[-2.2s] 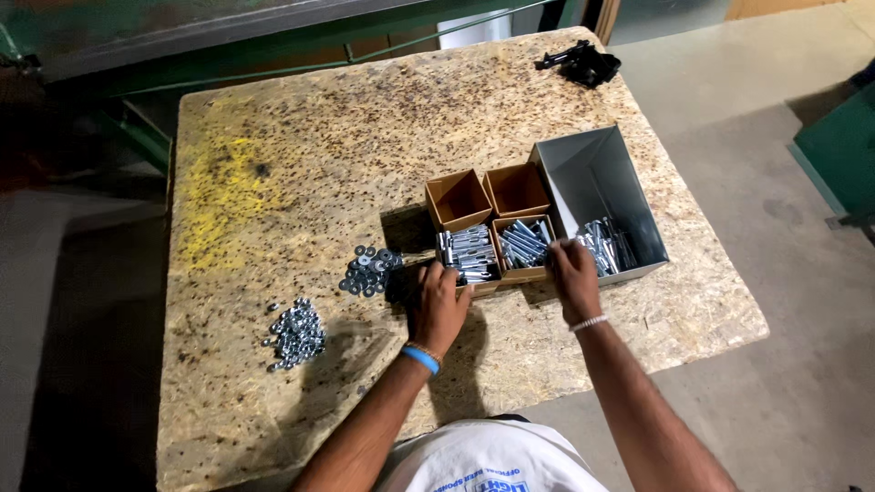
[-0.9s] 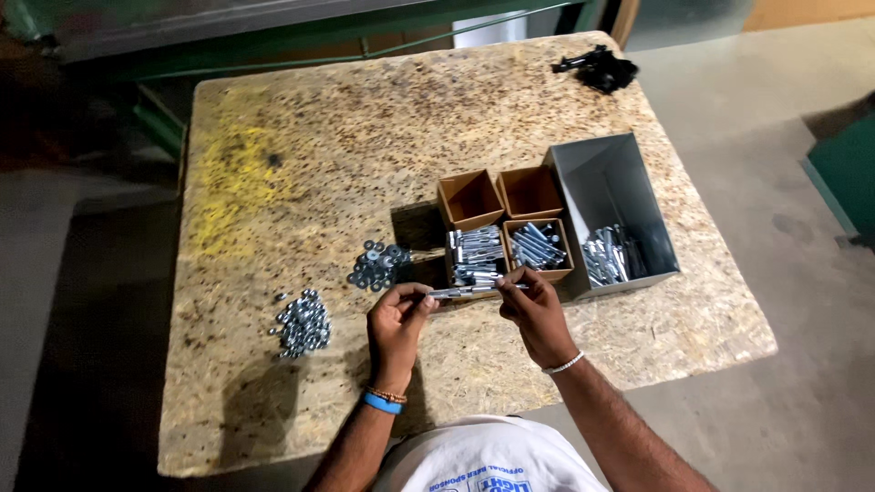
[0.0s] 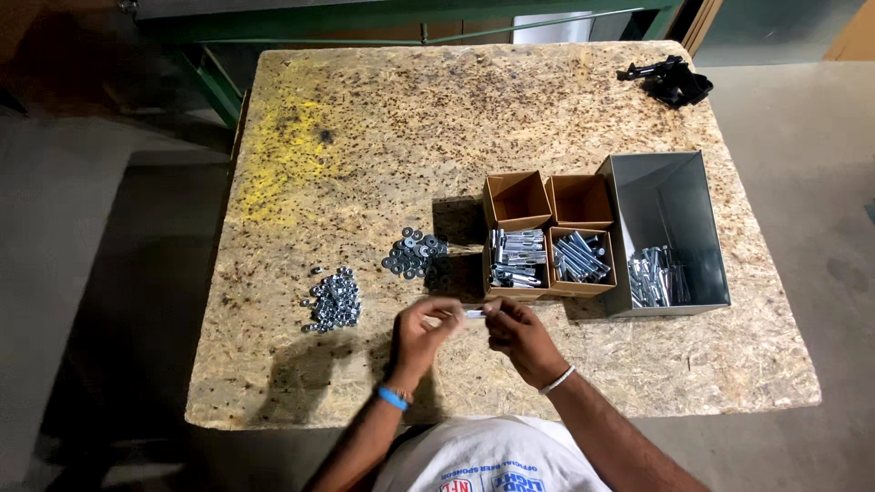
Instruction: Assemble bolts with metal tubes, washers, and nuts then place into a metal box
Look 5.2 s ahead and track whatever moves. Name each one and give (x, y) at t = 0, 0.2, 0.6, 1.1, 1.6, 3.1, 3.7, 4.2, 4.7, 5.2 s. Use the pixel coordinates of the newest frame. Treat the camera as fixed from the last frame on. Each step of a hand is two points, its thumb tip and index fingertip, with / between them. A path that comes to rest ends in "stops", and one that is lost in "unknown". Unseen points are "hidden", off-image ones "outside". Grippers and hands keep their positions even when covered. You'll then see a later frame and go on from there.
steel bolt: (488, 313) (494, 309) (503, 313) (488, 311) (459, 317) (477, 321) (480, 315) stops
metal tube: (473, 313) (486, 307) (495, 311) (480, 308) (454, 315) (469, 320) stops
flat washer: hidden hidden hidden (454, 298) (446, 314) (458, 320) stops
left hand: (463, 315)/(457, 308) (433, 294)/(428, 295) (433, 286)/(425, 283) (447, 300)/(451, 295) (440, 328)/(443, 311) (463, 328)/(456, 313) (464, 320)/(462, 300) (441, 321)/(461, 309) (451, 320)/(460, 309) (452, 311)/(457, 326)
right hand: (482, 310)/(482, 314) (498, 303)/(499, 310) (507, 307)/(510, 313) (494, 303)/(494, 311) (461, 308)/(462, 318) (482, 311)/(485, 320) (485, 306)/(486, 316) (486, 301)/(487, 312) (485, 304)/(487, 314) (486, 312)/(487, 319)

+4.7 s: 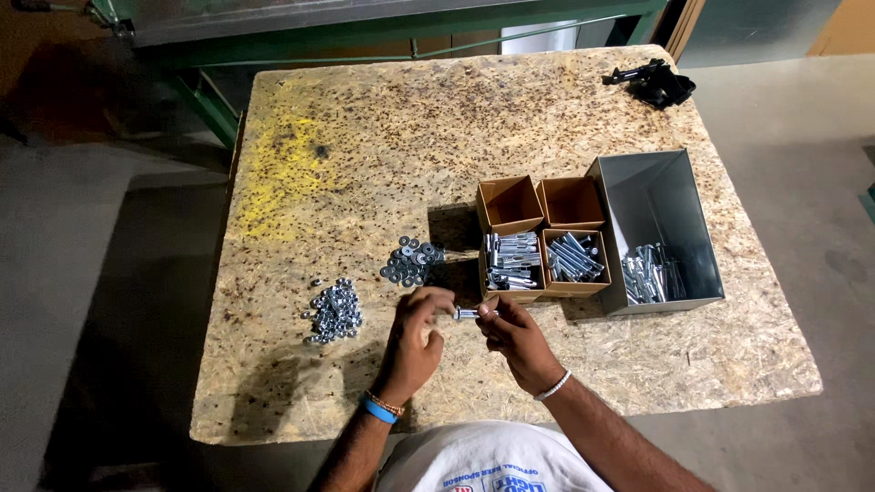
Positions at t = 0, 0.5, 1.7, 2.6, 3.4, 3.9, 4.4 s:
steel bolt: hidden hidden hidden hidden (615, 293) (544, 273) (491, 274)
metal tube: hidden hidden hidden hidden (490, 239) (467, 281) (460, 292)
left hand: (448, 323)/(455, 312) (448, 314)/(453, 329) (446, 316)/(447, 299) (473, 308)/(473, 299) (512, 270)/(509, 260) (460, 274)/(463, 263) (437, 298)/(445, 287)
right hand: (480, 306)/(482, 316) (482, 314)/(483, 321) (658, 290)/(651, 271) (584, 253)/(594, 247) (638, 289)/(628, 284) (545, 273)/(546, 258) (487, 274)/(488, 255)

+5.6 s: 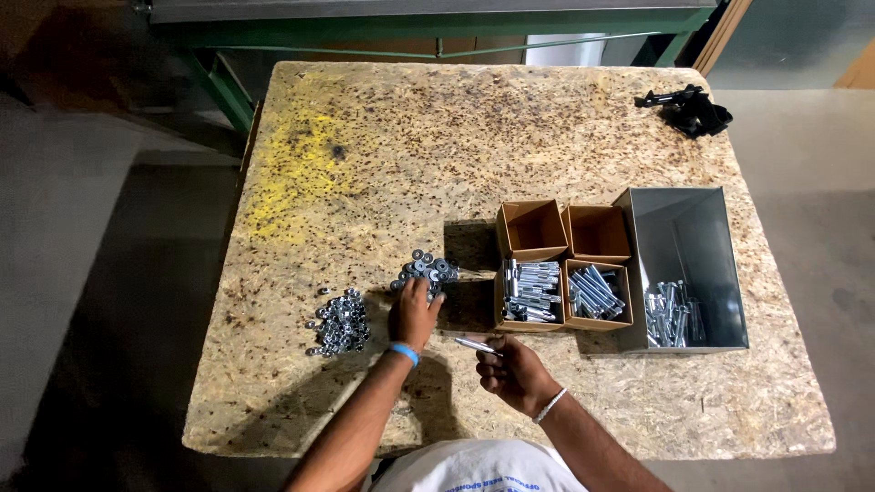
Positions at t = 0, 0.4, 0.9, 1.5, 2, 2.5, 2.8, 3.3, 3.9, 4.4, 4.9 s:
steel bolt: (488, 350) (492, 349) (486, 350) (485, 351) (479, 349) (460, 348) (452, 349) (456, 350) (471, 349) (486, 353) (488, 350)
metal tube: (474, 344) (484, 346) (477, 347) (476, 348) (471, 344) (455, 345) (447, 346) (451, 346) (463, 348) (476, 352) (478, 349)
flat washer: hidden hidden hidden (412, 288) (440, 318) (446, 346) (438, 340) (442, 342) (451, 348) (464, 351) (466, 348)
hex nut: hidden hidden hidden hidden hidden hidden hidden hidden (422, 358) (458, 353) (462, 352)
left hand: (440, 299)/(432, 292) (429, 287)/(430, 289) (420, 291)/(419, 278) (416, 297)/(410, 288) (440, 320)/(439, 304) (440, 353)/(445, 345) (431, 370)/(431, 352) (341, 349)/(332, 344) (429, 362)/(426, 349) (463, 362)/(460, 348) (463, 360)/(466, 351)
right hand: (488, 344)/(501, 352) (495, 345)/(504, 353) (489, 344)/(506, 357) (487, 347)/(501, 358) (482, 343)/(497, 359) (464, 337)/(476, 365) (455, 341)/(462, 357) (460, 340)/(472, 362) (477, 344)/(487, 353) (491, 350)/(496, 360) (492, 347)/(498, 358)

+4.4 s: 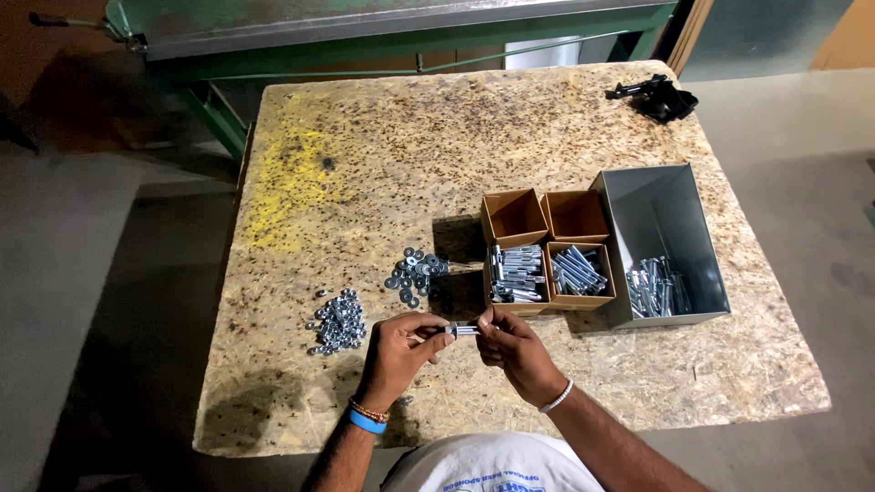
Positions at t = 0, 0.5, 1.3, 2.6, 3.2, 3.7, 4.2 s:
steel bolt: (476, 329) (477, 326) (476, 324) (508, 336) hidden hidden hidden
metal tube: (466, 329) (468, 326) (465, 324) (498, 333) hidden hidden hidden
flat washer: (455, 329) (457, 326) (456, 324) (489, 330) hidden hidden hidden
hex nut: (448, 329) (451, 328) (450, 324) (485, 330) hidden hidden hidden
left hand: (453, 336)/(450, 325) (453, 335)/(455, 326) (446, 334)/(450, 324) (481, 341)/(481, 334) (477, 341)/(478, 331) (468, 338)/(469, 335) (507, 304)/(504, 296)
right hand: (481, 326)/(486, 335) (480, 323)/(487, 333) (479, 321)/(486, 328) (519, 341)/(505, 343) (655, 292)/(646, 287) (587, 290)/(590, 277) (611, 277)/(609, 267)

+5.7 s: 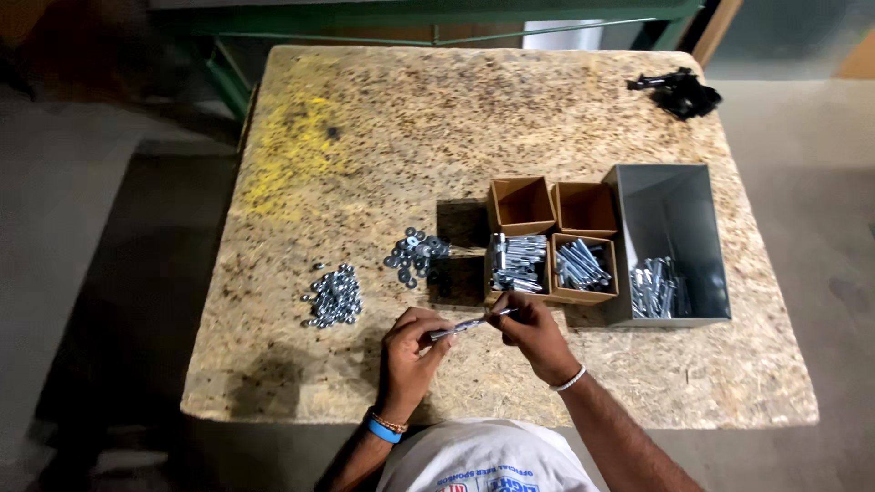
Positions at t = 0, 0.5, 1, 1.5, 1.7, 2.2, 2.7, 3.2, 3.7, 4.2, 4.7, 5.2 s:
steel bolt: (498, 314) (474, 340) (482, 334) (471, 320) (468, 318) (440, 324) (439, 328) (459, 326) (466, 332) (476, 333) stops
metal tube: (457, 328) (463, 339) (474, 332) (464, 318) (461, 315) (436, 322) (434, 325) (453, 324) (459, 331) (469, 333) stops
flat washer: hidden hidden hidden (407, 275) (438, 290) (427, 320) (425, 320) (445, 320) (451, 330) (459, 332) stops
left hand: (453, 333)/(454, 327) (427, 302)/(421, 300) (402, 280)/(401, 282) (406, 284)/(405, 278) (437, 292)/(436, 286) (419, 329)/(424, 306) (350, 319)/(335, 310) (349, 319)/(341, 321) (444, 338)/(440, 324) (457, 341)/(458, 329) (459, 343)/(459, 332) (456, 346)/(462, 316)
right hand: (489, 318)/(497, 320) (484, 334)/(475, 341) (484, 331)/(496, 341) (476, 319)/(485, 328) (469, 315)/(479, 325) (442, 320)/(458, 329) (438, 324)/(440, 327) (459, 321)/(470, 329) (472, 330)/(479, 337) (481, 332)/(491, 339) stops

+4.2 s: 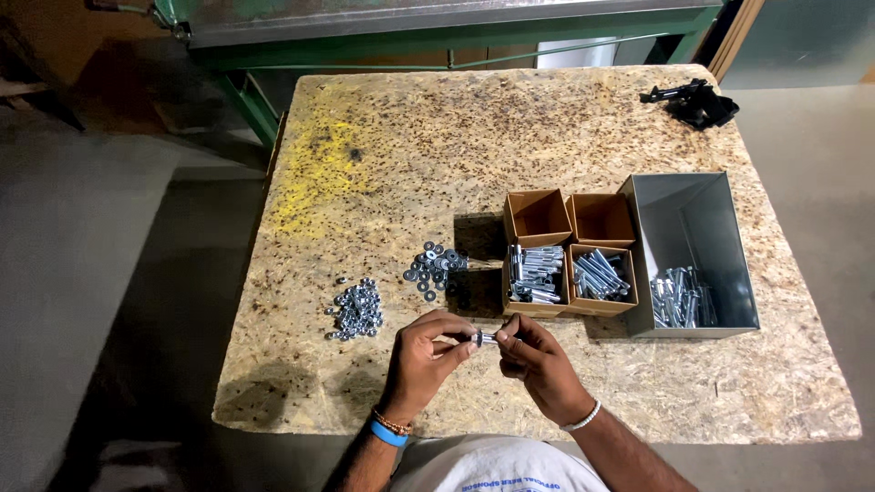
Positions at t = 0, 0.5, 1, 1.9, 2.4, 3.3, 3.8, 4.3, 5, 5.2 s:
steel bolt: (495, 338) (495, 341) (499, 340) (495, 322) (498, 318) (671, 279) hidden hidden hidden hidden
metal tube: (488, 338) (488, 341) (491, 339) (486, 321) (487, 316) (668, 272) hidden hidden hidden hidden
flat washer: (479, 338) (479, 341) (481, 338) (478, 321) (478, 316) (664, 262) hidden hidden hidden hidden
hex nut: (473, 338) (473, 341) (476, 337) (474, 319) (473, 313) (663, 259) hidden hidden hidden hidden
steel bolt: hidden hidden hidden hidden hidden hidden hidden (590, 265) (608, 295) (595, 296)
left hand: (476, 345)/(477, 332) (478, 346)/(478, 335) (476, 349)/(481, 319) (477, 320)/(474, 320) (467, 306)/(466, 313) (482, 326)/(483, 310) (480, 326)/(477, 318) (491, 324)/(491, 324) (517, 299)/(506, 294) (505, 293)/(501, 295)
right hand: (500, 337)/(510, 343) (501, 339)/(511, 346) (502, 336)/(514, 348) (499, 322)/(508, 329) (498, 317)/(509, 324) (664, 284)/(674, 269) (675, 315)/(674, 313) (587, 288)/(581, 257) (630, 294)/(629, 294) (621, 296)/(616, 296)

